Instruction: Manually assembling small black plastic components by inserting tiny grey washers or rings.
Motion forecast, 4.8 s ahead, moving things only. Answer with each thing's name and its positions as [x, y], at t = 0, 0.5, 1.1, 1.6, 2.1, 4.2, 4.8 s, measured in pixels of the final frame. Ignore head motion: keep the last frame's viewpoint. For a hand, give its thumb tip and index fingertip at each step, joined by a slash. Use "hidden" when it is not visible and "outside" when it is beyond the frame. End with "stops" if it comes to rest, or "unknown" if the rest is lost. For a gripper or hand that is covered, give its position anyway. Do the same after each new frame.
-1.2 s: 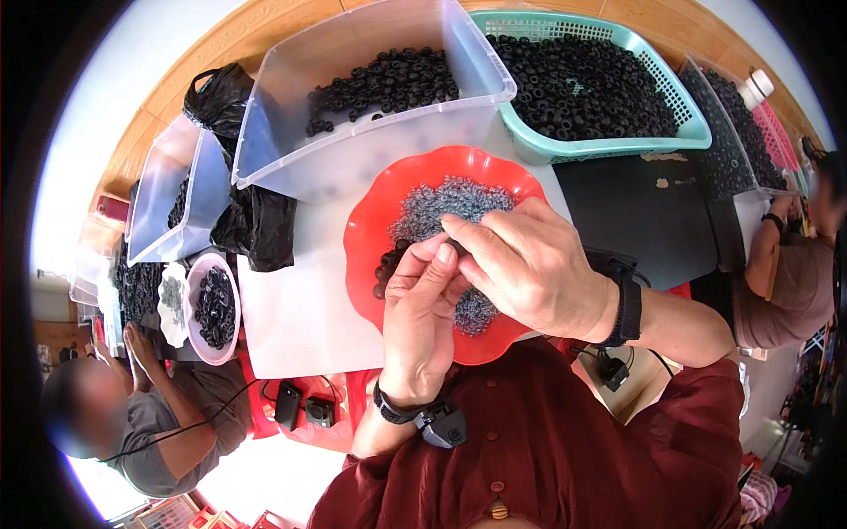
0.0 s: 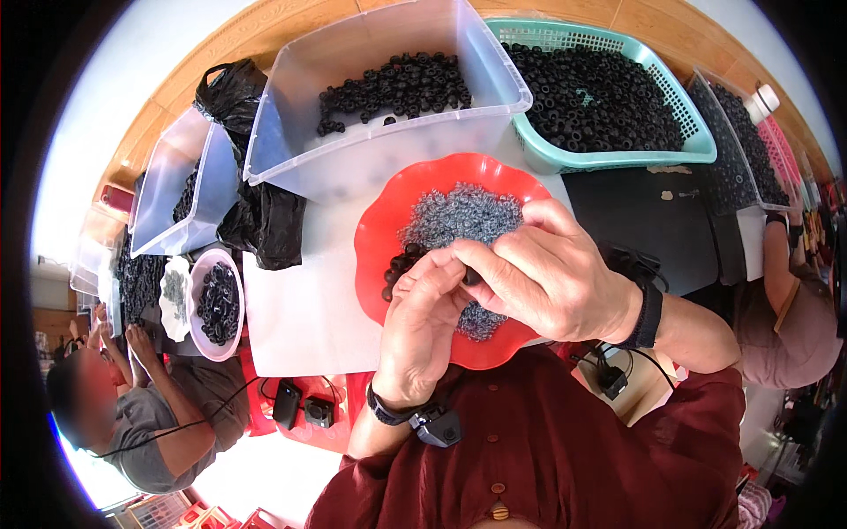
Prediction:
small black plastic wheel: [471, 275] [478, 285] [477, 269] [479, 267] hidden [451, 273] [463, 275]
left hand: [441, 262]/[465, 252] [456, 268]/[473, 275] [483, 278]/[486, 257] [471, 277]/[480, 259] [476, 301]/[482, 281] [445, 287]/[451, 258] [453, 277]/[462, 262]
right hand: [487, 285]/[473, 246] [492, 292]/[475, 261] [494, 280]/[485, 249] [495, 285]/[494, 249] [465, 287]/[487, 341] [471, 255]/[521, 317] [492, 271]/[460, 267]

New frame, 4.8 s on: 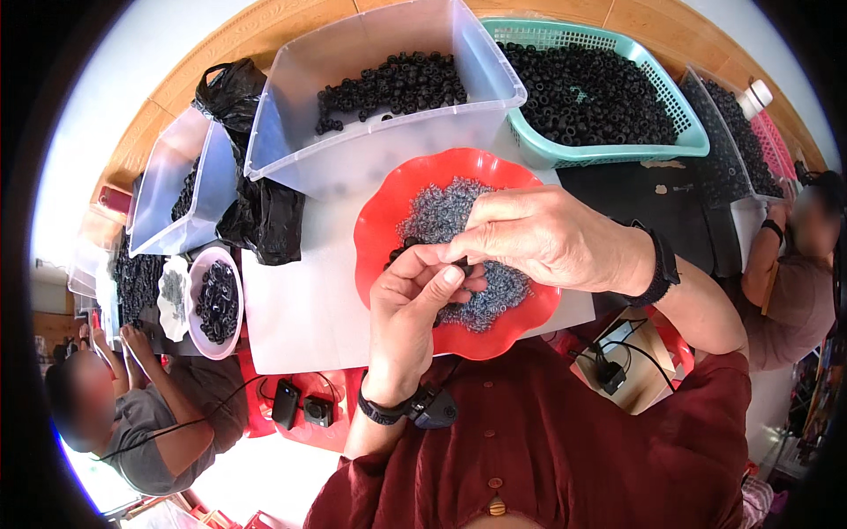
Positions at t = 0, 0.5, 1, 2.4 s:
small black plastic wheel: [462, 266] [464, 248] [472, 255] [407, 261]
left hand: [453, 268]/[461, 254] [460, 261]/[458, 243] [470, 266]/[463, 244] [398, 267]/[403, 243]
right hand: [491, 260]/[460, 257] [485, 245]/[480, 231] [483, 262]/[508, 251] [484, 256]/[483, 243]

